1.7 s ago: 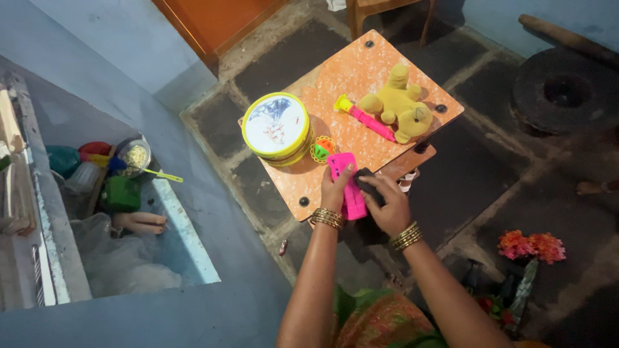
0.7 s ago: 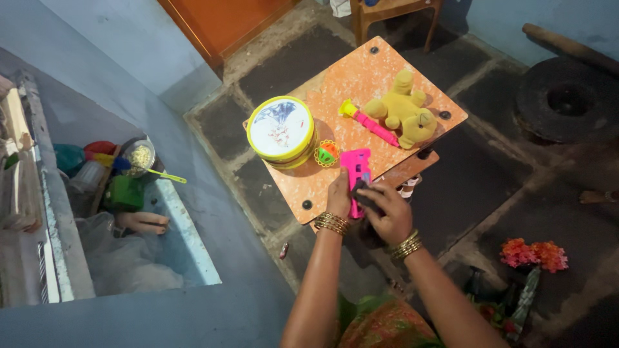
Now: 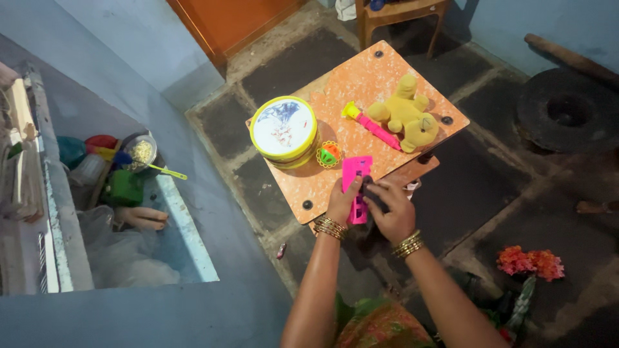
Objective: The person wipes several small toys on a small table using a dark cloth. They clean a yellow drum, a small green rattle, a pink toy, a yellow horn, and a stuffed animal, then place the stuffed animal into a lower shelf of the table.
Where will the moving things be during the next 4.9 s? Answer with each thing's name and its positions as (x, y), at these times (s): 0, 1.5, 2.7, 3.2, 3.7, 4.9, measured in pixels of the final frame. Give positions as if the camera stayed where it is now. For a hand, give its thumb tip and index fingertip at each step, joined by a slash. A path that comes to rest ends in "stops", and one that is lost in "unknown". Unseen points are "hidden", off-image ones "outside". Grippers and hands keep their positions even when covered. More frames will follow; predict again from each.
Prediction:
pink toy bus: (357, 188) (353, 188) (359, 177) (360, 170) (354, 165) (343, 183)
dark cloth: (373, 196) (359, 199) (369, 223) (368, 219) (370, 217) (348, 210)
left hand: (356, 178)/(357, 178) (337, 173)/(350, 172) (352, 174)/(349, 160) (350, 176)/(342, 156) (366, 177)/(347, 159) (334, 162)/(341, 166)
right hand: (365, 200)/(369, 185) (355, 205)/(353, 189) (363, 189)/(360, 175) (363, 191)/(361, 182) (359, 193)/(370, 174) (339, 199)/(339, 188)

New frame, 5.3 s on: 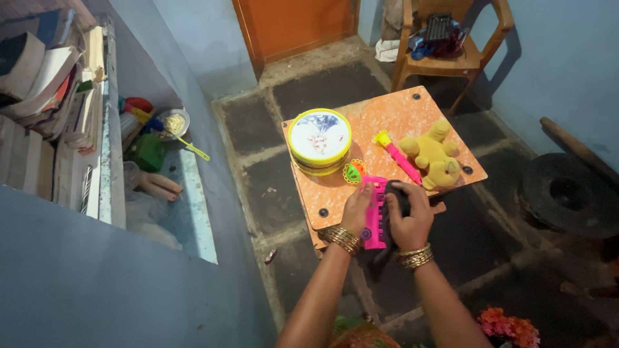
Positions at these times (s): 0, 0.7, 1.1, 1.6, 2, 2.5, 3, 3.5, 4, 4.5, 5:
pink toy bus: (374, 213) (356, 204) (353, 199) (365, 205) (384, 203) (376, 196) (337, 193) (325, 197) (327, 192) (328, 189) (335, 177)
dark cloth: (393, 220) (380, 238) (373, 238) (388, 232) (402, 218) (379, 237) (373, 252) (363, 233) (372, 210) (387, 218) (382, 207)
pink and yellow toy horn: (399, 158) (399, 158) (399, 158) (399, 158) (399, 158) (399, 158) (399, 158) (399, 158) (399, 158) (399, 158) (385, 146)
left hand: (366, 186)/(376, 188) (327, 184)/(350, 182) (321, 191)/(341, 184) (346, 202)/(353, 203) (368, 207)/(373, 209) (357, 199)/(368, 199) (342, 204)/(336, 199) (334, 215)/(317, 210) (322, 211)/(313, 198) (331, 209)/(316, 198) (341, 186)/(323, 179)
right hand: (388, 194)/(397, 186) (387, 217)/(392, 209) (371, 229)/(380, 220) (400, 208)/(408, 201) (415, 193)/(426, 187) (370, 226)/(375, 214) (390, 219)/(388, 207) (373, 210)/(376, 201) (392, 183)/(416, 179) (394, 187)/(399, 181) (381, 182)/(387, 169)

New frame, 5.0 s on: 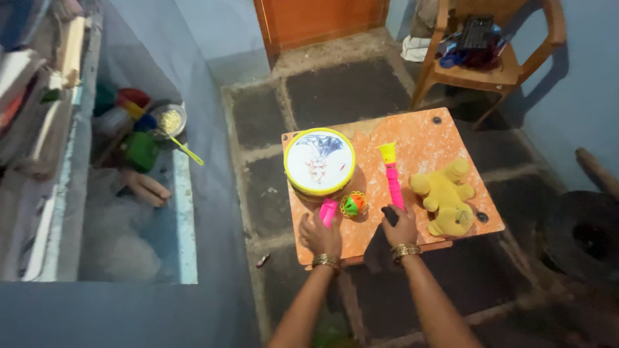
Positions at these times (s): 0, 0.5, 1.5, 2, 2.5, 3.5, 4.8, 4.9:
pink toy bus: (328, 213) (328, 232) stops
dark cloth: (380, 246) (384, 253) (417, 227) (415, 245) (398, 238) (383, 247) (376, 259) (380, 256)
pink and yellow toy horn: (393, 178) (384, 175) (406, 201) (405, 219) (400, 189) (380, 195) (355, 199) (361, 198)
left hand: (336, 218)/(317, 208) (395, 206)/(389, 194) (392, 234)/(381, 226) (393, 233)/(399, 255) (387, 214)/(383, 226) (363, 211)/(364, 209) (356, 208)/(359, 202) (360, 211)/(365, 206)
right hand: (383, 217)/(392, 203) (386, 233)/(385, 216) (423, 183)/(422, 177) (425, 201)/(411, 191) (404, 195)/(396, 197) (399, 213)/(389, 208) (369, 244)/(375, 234) (374, 240)/(380, 231)

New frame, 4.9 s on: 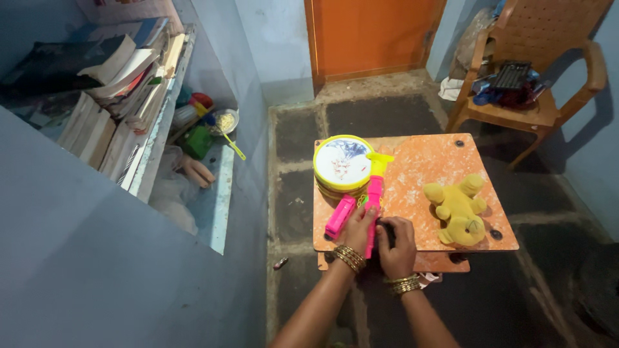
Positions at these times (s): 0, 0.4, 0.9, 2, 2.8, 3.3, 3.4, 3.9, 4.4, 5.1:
dark cloth: (383, 242) (398, 241) (391, 255) (400, 252) (399, 258) (411, 244) (410, 244) (397, 270) (408, 263) (410, 266)
pink and yellow toy horn: (374, 198) (392, 214) (389, 208) (368, 227) (349, 220) (356, 223) (354, 222) (369, 230) (357, 221) (364, 218)
left hand: (372, 209)/(377, 206) (386, 225)/(391, 224) (393, 227)/(388, 196) (382, 234)/(386, 213) (371, 235)/(384, 215) (374, 242)/(390, 226) (374, 242)/(390, 227) (376, 244)/(391, 227) (368, 226)/(373, 208) (374, 225)/(376, 206)
right hand: (379, 227)/(386, 220) (406, 211)/(412, 207) (384, 235)/(394, 216) (387, 226)/(392, 217) (393, 228)/(393, 212) (396, 234)/(397, 221) (395, 233)/(398, 222) (401, 229)/(398, 223) (411, 233)/(408, 230) (392, 250)/(394, 242)

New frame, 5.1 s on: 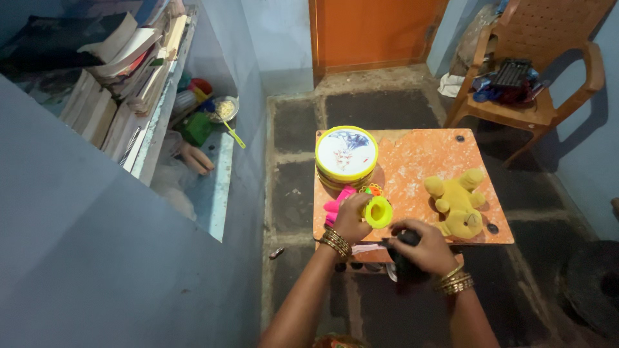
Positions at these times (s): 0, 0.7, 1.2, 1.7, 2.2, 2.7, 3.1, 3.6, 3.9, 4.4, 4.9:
dark cloth: (407, 259) (390, 253) (396, 261) (396, 262) (406, 248) (401, 248) (393, 256) (391, 262) (390, 265) (383, 258) (380, 258)
pink and yellow toy horn: (363, 210) (371, 213) (377, 219) (379, 221) (384, 225) (370, 209) (368, 207) (373, 217) (374, 222) (378, 226) (367, 212)
left hand: (373, 218)/(375, 199) (385, 225)/(386, 209) (391, 234)/(394, 217) (391, 236)/(395, 218) (393, 240)/(386, 210) (383, 229)/(385, 204) (383, 232)/(391, 210) (386, 240)/(392, 218) (388, 242)/(391, 221) (384, 231)/(382, 213) (386, 218)/(384, 208)
right hand: (390, 243)/(392, 235) (403, 219)/(399, 214) (408, 222)/(405, 227) (410, 219)/(406, 226) (402, 218)/(396, 211) (404, 214)/(399, 207) (405, 216)/(400, 215) (405, 221)/(402, 224) (403, 219)/(402, 226) (402, 217)/(395, 214) (400, 217)/(392, 223)

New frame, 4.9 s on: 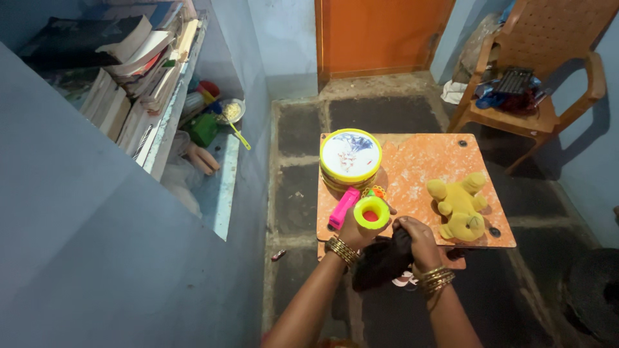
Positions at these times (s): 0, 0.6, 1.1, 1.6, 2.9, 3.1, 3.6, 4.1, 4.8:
dark cloth: (383, 261) (405, 221) (375, 256) (370, 258) (389, 226) (388, 273) (394, 243) (384, 288) (363, 295)
pink and yellow toy horn: (371, 215) (368, 223) (343, 222) (332, 224) (340, 255) (342, 262) (329, 265) (343, 248) (371, 232)
left hand: (390, 221)/(388, 211) (392, 228)/(389, 213) (377, 225)/(376, 215) (371, 228)/(370, 215) (369, 265)/(367, 254) (372, 271)/(370, 253) (370, 265)/(363, 258) (352, 226)/(346, 213) (378, 227)/(373, 215)
right hand: (403, 221)/(395, 226) (407, 207)/(411, 206) (375, 223)/(375, 210) (369, 230)/(368, 216) (375, 263)/(370, 255) (381, 263)/(376, 256) (384, 269)/(377, 257) (409, 253)/(406, 250) (357, 269)/(353, 260)

